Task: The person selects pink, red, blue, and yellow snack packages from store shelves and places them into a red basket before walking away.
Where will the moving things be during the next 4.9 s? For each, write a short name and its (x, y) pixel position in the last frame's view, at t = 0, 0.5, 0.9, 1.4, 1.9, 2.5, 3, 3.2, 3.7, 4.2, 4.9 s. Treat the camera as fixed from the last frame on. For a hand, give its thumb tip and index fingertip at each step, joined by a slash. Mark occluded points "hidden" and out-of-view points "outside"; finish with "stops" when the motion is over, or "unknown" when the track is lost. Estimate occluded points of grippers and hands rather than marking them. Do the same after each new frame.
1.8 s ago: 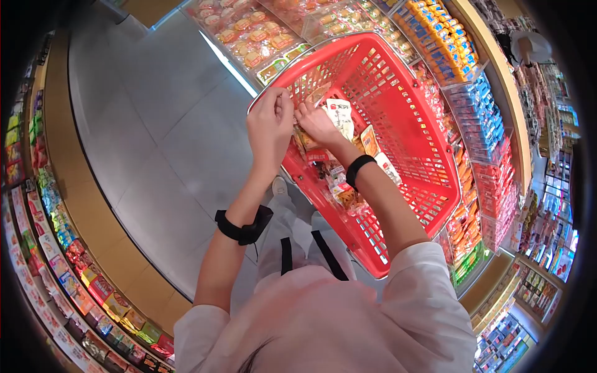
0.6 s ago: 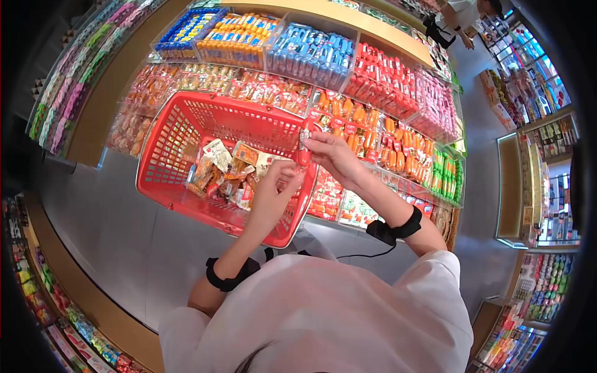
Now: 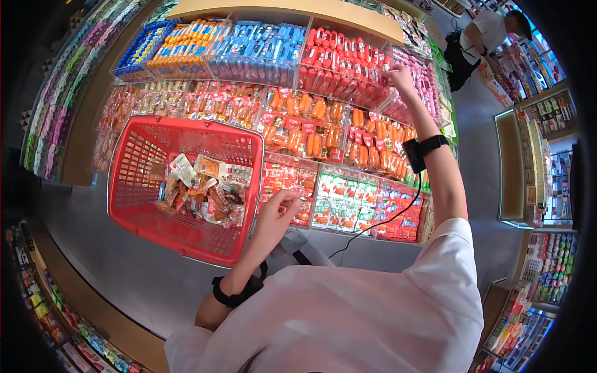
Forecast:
red sausage stick: (385, 75) (374, 65) hidden hidden hidden hidden hidden hidden hidden hidden hidden
light blue sausage stick: (162, 192) (162, 192) (162, 192) (162, 192) (163, 192) (171, 196) (175, 191) (177, 189) (150, 191) (164, 165) (303, 46)
left hand: (299, 204)/(299, 198) (253, 216)/(252, 210) (200, 234)/(202, 229) (117, 220)/(120, 218) (112, 202)/(113, 202) (113, 200)/(113, 201) (118, 198)/(119, 198) (118, 201)/(116, 199) (107, 204)/(109, 198) (127, 202)/(128, 199) (130, 195)/(131, 193)
right hand: (381, 72)/(387, 71) (374, 66)/(377, 66) (350, 51)/(359, 49) (117, 211)/(123, 202) (147, 197)/(150, 195) (157, 198)/(155, 195) (154, 200)/(156, 194) (155, 194)/(159, 189) (110, 192)/(115, 196) (122, 169)/(125, 175) (280, 45)/(294, 46)

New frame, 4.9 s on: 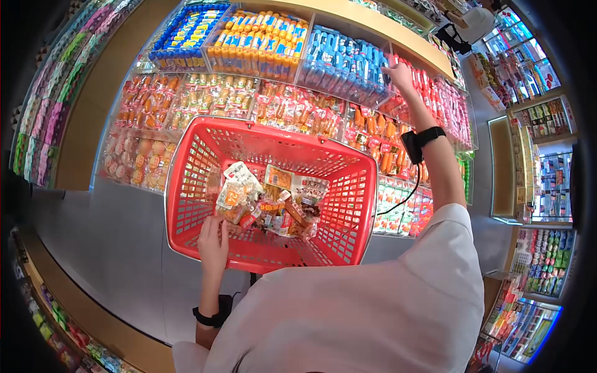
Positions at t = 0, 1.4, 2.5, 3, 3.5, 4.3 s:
left hand: (223, 224)/(222, 220) (210, 223)/(208, 220) (186, 224)/(186, 223) stops
right hand: (380, 70)/(389, 74) (378, 65)/(383, 67) (247, 224)/(234, 220) (242, 192)/(243, 186) (242, 218)/(240, 212) (236, 209)/(234, 203)

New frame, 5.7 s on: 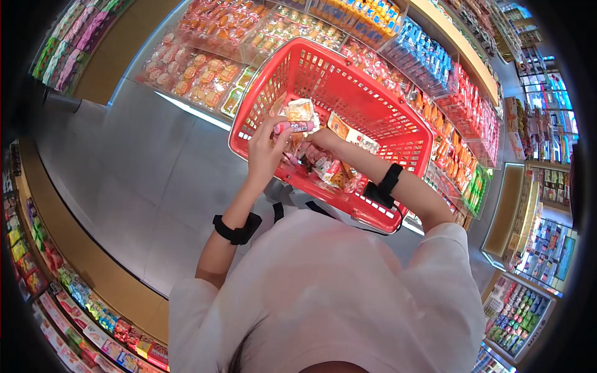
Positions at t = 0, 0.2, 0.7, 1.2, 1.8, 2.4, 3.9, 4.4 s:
pink sausage stick: (294, 127) (291, 125) (290, 124) (289, 124) (303, 139) (397, 209) (487, 218) (506, 165)
pink sausage stick: hidden hidden hidden hidden (343, 124) (409, 201) (491, 216) (508, 170)
left hand: (291, 130)/(284, 121) (286, 129)/(279, 120) (284, 131)/(276, 120) (282, 128)/(274, 121) (293, 138)/(290, 129) (395, 199)/(400, 178) (493, 210)/(491, 209) (514, 161)/(511, 156)
right hand: (304, 139)/(303, 148) (294, 158)/(305, 156) (291, 158)/(295, 159) (292, 162)/(298, 156) (362, 132)/(359, 133) (413, 223)/(422, 208) (495, 211)/(492, 209) (511, 164)/(509, 165)

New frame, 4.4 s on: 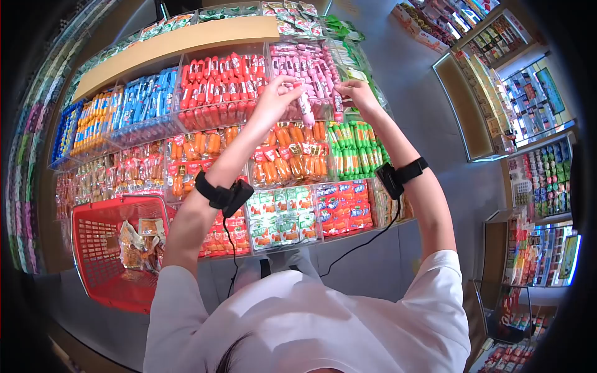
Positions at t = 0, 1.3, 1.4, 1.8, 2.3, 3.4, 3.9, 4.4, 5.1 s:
pink sausage stick: (304, 105) (317, 76) (317, 76) hidden hidden hidden hidden hidden hidden
pink sausage stick: (337, 101) (342, 82) (342, 82) hidden hidden hidden hidden hidden hidden
left hand: (303, 89)/(299, 85) (301, 76)/(301, 74) (300, 101)/(303, 98) (285, 196)/(287, 197) (257, 253)/(261, 252) (78, 279)/(78, 277) stops
right hand: (336, 86)/(335, 90) (351, 81)/(347, 81) (360, 102)/(354, 102) (365, 199)/(360, 199) (336, 251)/(332, 250) (97, 276)/(105, 278) (154, 265)/(155, 261) (158, 262)/(160, 254) (131, 267)/(127, 258)

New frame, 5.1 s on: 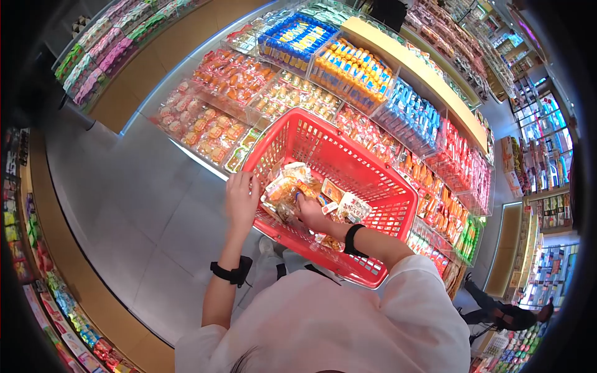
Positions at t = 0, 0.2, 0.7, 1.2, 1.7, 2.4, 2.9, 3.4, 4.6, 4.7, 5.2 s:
dark blue sausage stick with yellow label: (299, 197) (300, 209) (335, 203) (352, 207) (387, 218) (269, 191) (257, 88) (269, 22) (275, 36) stops
left hand: (254, 178)/(252, 179) (255, 179)/(253, 180) (309, 199)/(312, 191) (335, 198)/(334, 197) (372, 212)/(368, 217) (255, 184)/(263, 175) (253, 85)/(256, 84) (272, 17)/(273, 16) (271, 34)/(279, 35) (274, 37)/(282, 37) (277, 42)/(282, 40)
right hand: (297, 212)/(301, 201) (296, 208)/(302, 195) (345, 189)/(338, 206) (368, 203)/(358, 211) (410, 216)/(402, 221) (283, 213)/(282, 217) (269, 124)/(266, 135) (328, 118)/(320, 126) (316, 118)/(306, 123) (315, 117)/(305, 122) (309, 116)/(300, 122)

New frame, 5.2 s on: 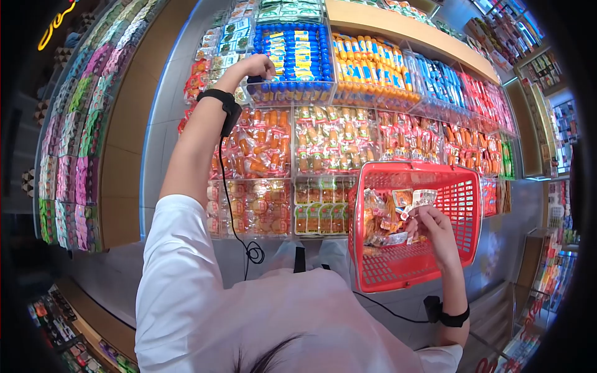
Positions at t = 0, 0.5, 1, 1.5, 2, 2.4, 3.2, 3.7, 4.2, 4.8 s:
left hand: (270, 80)/(272, 74) (258, 82)/(262, 75) (265, 75)/(267, 74) (281, 64)/(281, 60) (353, 210)/(355, 208) (384, 245)/(384, 242) (382, 245)/(381, 241) (381, 244)/(382, 242) (383, 245)/(382, 244) (428, 253)/(430, 239)
right hand: (424, 210)/(413, 215) (420, 207)/(410, 213) (420, 208)/(409, 213) (428, 211)/(417, 216) (448, 213)/(441, 218) (426, 220)/(428, 225) (399, 230)/(398, 229) (392, 242)/(390, 239) (407, 245)/(400, 239) (453, 242)/(449, 234)

